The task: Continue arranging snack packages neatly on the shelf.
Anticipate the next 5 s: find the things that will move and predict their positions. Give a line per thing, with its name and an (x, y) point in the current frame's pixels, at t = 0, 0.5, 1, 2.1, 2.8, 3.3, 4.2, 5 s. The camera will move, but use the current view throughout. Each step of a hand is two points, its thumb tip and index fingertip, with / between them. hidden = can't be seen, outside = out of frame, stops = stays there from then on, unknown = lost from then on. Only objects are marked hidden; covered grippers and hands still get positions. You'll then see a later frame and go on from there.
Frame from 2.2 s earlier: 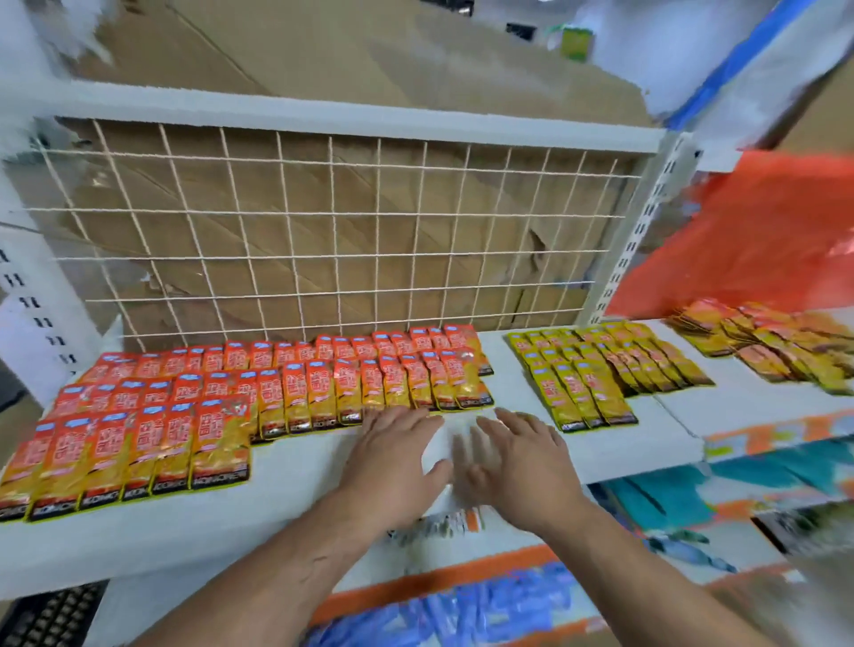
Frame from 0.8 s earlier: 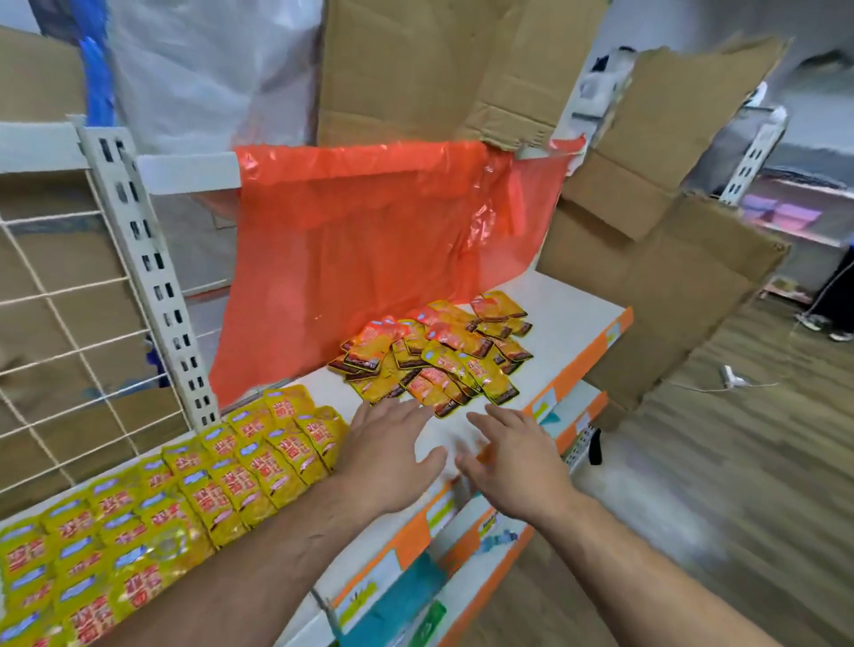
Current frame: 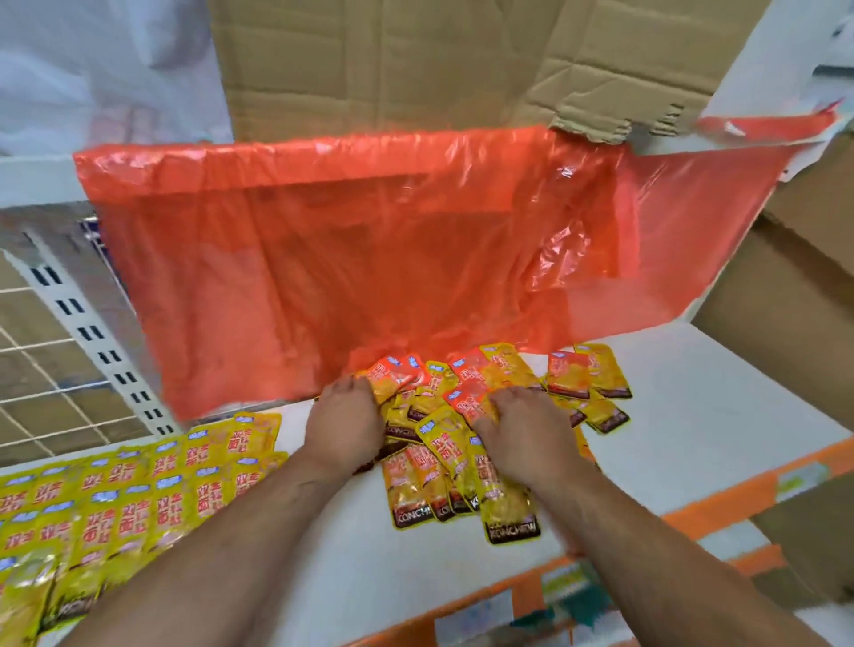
red-topped snack packet: (383, 380) (381, 384) (329, 432) outside outside outside outside outside
red-topped snack packet: (472, 404) (479, 405) (401, 424) outside outside outside outside outside
left hand: (365, 408)/(362, 404) (356, 398)/(358, 392) (312, 448)/(307, 443) outside outside outside outside outside
right hand: (473, 417)/(492, 401) (484, 407)/(499, 398) (400, 417)/(433, 424) outside outside outside outside outside

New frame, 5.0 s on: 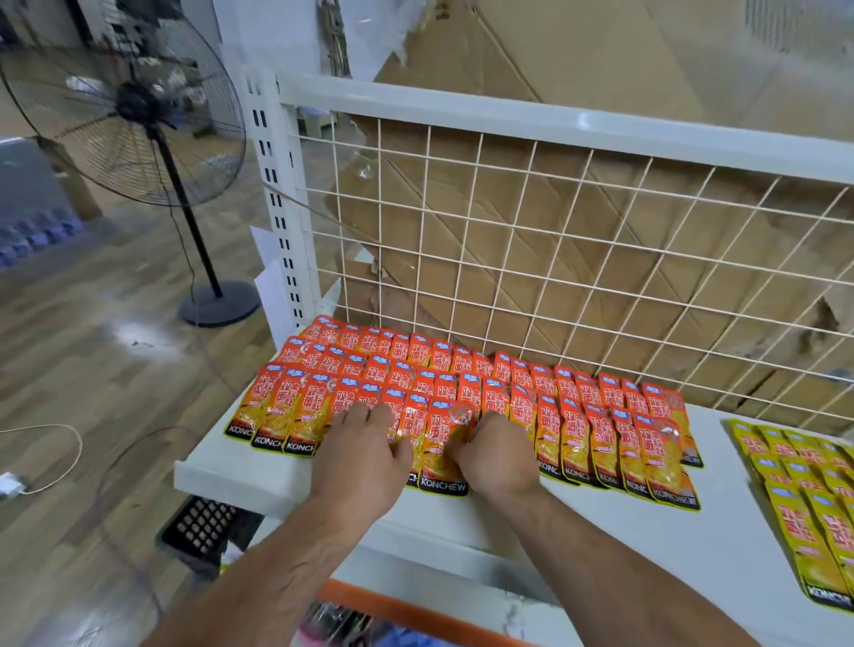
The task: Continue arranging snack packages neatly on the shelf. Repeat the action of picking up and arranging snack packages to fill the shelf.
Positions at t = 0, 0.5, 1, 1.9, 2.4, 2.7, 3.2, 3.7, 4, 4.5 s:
red-topped snack packet: (412, 434) (422, 442) (431, 450) hidden hidden hidden hidden hidden hidden hidden
left hand: (406, 433)/(391, 414) (468, 457)/(464, 420) (708, 565)/(688, 493) outside outside outside outside outside outside outside
right hand: (455, 436)/(469, 446) (495, 456)/(502, 438) (734, 582)/(730, 529) outside outside outside outside outside outside outside

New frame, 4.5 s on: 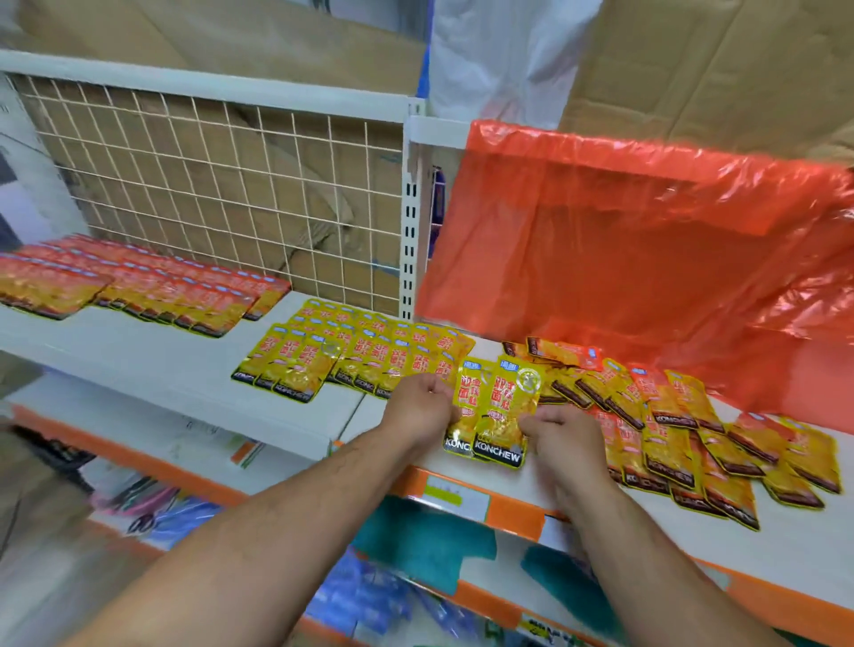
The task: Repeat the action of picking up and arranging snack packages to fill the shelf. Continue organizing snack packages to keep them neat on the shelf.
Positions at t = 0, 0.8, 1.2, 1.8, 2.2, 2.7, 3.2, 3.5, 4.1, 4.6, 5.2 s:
yellow snack packet: (467, 406) (326, 372) (329, 372) (320, 370) stops
yellow snack packet: (507, 411) (364, 374) (366, 378) (354, 376) stops
yellow snack packet: hidden hidden hidden hidden hidden hidden hidden hidden (677, 445) (675, 447) (665, 470)
yellow snack packet: hidden hidden hidden hidden hidden (683, 454) (683, 454) (683, 454) (683, 454) (702, 468) (741, 487)
left hand: (445, 405)/(444, 402) (303, 366)/(306, 366) (308, 364)/(307, 359) (309, 341)/(311, 329) (315, 355)/(315, 343) (392, 398)/(409, 370) (524, 462)/(530, 432) (629, 485)/(626, 448) (685, 458)/(666, 450) (666, 461)/(642, 429) (649, 471)/(642, 460)
right hand: (514, 419)/(528, 437) (372, 378)/(376, 383) (372, 380)/(379, 383) (366, 381)/(368, 382) (366, 380)/(373, 381) (399, 415)/(435, 397) (560, 471)/(590, 450) (670, 489)/(687, 462) (714, 461)/(714, 463) (717, 476)/(754, 472) (783, 510)/(785, 488)

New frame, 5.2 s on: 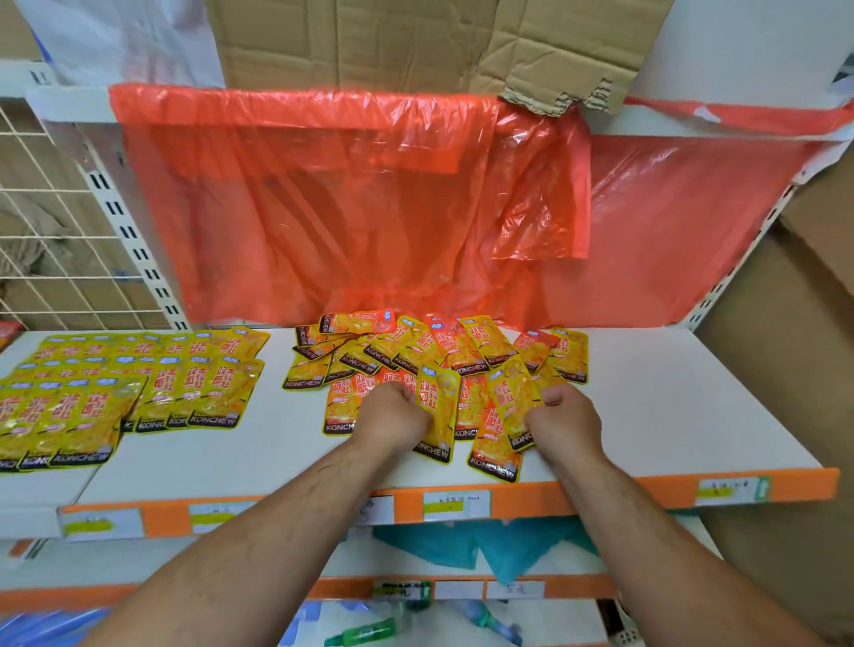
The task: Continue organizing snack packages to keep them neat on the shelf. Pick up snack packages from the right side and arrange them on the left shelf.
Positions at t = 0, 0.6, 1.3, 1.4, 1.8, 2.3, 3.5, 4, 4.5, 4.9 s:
yellow snack packet: (435, 412) (357, 410) (132, 412) (122, 415) (132, 413) (125, 416) (134, 414) (124, 417) stops
yellow snack packet: (515, 402) (391, 407) (184, 414) (175, 415) (175, 409) (165, 412) (183, 414) (170, 410) stops
left hand: (425, 418)/(411, 411) (351, 422)/(325, 418) (118, 422)/(85, 421) (110, 418)/(74, 420) (108, 407)/(90, 406) (104, 410)/(73, 424) (103, 396)/(118, 371) (187, 441)/(209, 407) (327, 475)/(346, 433) (441, 461)/(442, 437)
right hand: (532, 415)/(535, 394) (383, 414)/(404, 428) (178, 418)/(185, 419) (171, 417)/(178, 416) (169, 411)/(172, 412) (161, 414)/(161, 413) (177, 407)/(198, 400) (195, 453)/(258, 419) (361, 482)/(396, 439) (491, 451)/(510, 437)

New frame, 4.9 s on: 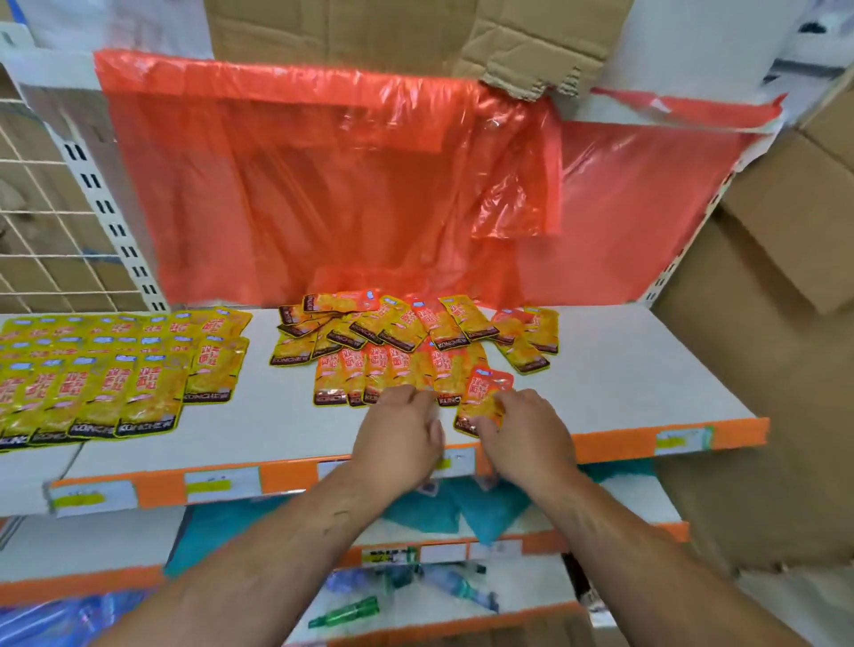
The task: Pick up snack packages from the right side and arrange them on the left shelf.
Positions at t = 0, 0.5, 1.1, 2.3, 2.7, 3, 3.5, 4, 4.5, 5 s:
red-topped snack packet: (446, 372) (447, 367) (455, 385) (292, 411) outside outside outside outside outside outside
red-topped snack packet: (482, 400) (481, 391) (486, 388) (341, 394) (14, 481) outside outside outside outside outside
left hand: (430, 423)/(429, 403) (457, 379)/(428, 368) (457, 384)/(431, 372) (298, 421)/(294, 417) outside outside outside outside outside outside
right hand: (475, 412)/(492, 401) (482, 393)/(505, 367) (475, 397)/(503, 369) (344, 409)/(374, 419) (7, 504)/(33, 511) outside outside outside outside outside

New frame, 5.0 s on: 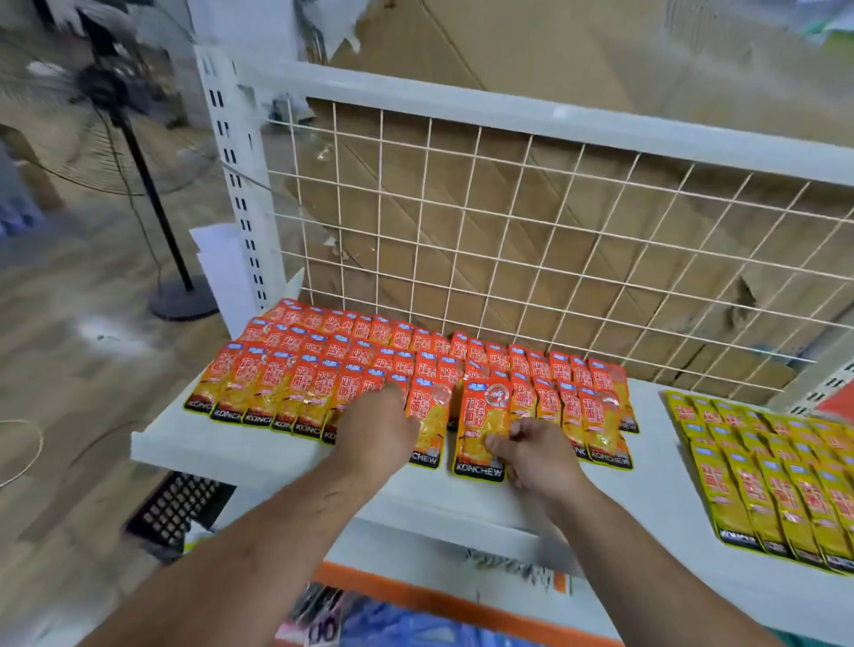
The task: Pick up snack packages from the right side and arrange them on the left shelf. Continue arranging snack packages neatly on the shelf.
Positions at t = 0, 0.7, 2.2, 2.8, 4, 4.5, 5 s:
red-topped snack packet: (482, 430) (458, 420) (473, 435) hidden hidden hidden hidden
left hand: (415, 408)/(400, 412) (426, 401)/(403, 405) (679, 536)/(651, 487) outside outside outside outside
right hand: (486, 437)/(513, 441) (463, 429)/(485, 431) (698, 554)/(701, 507) outside outside outside outside

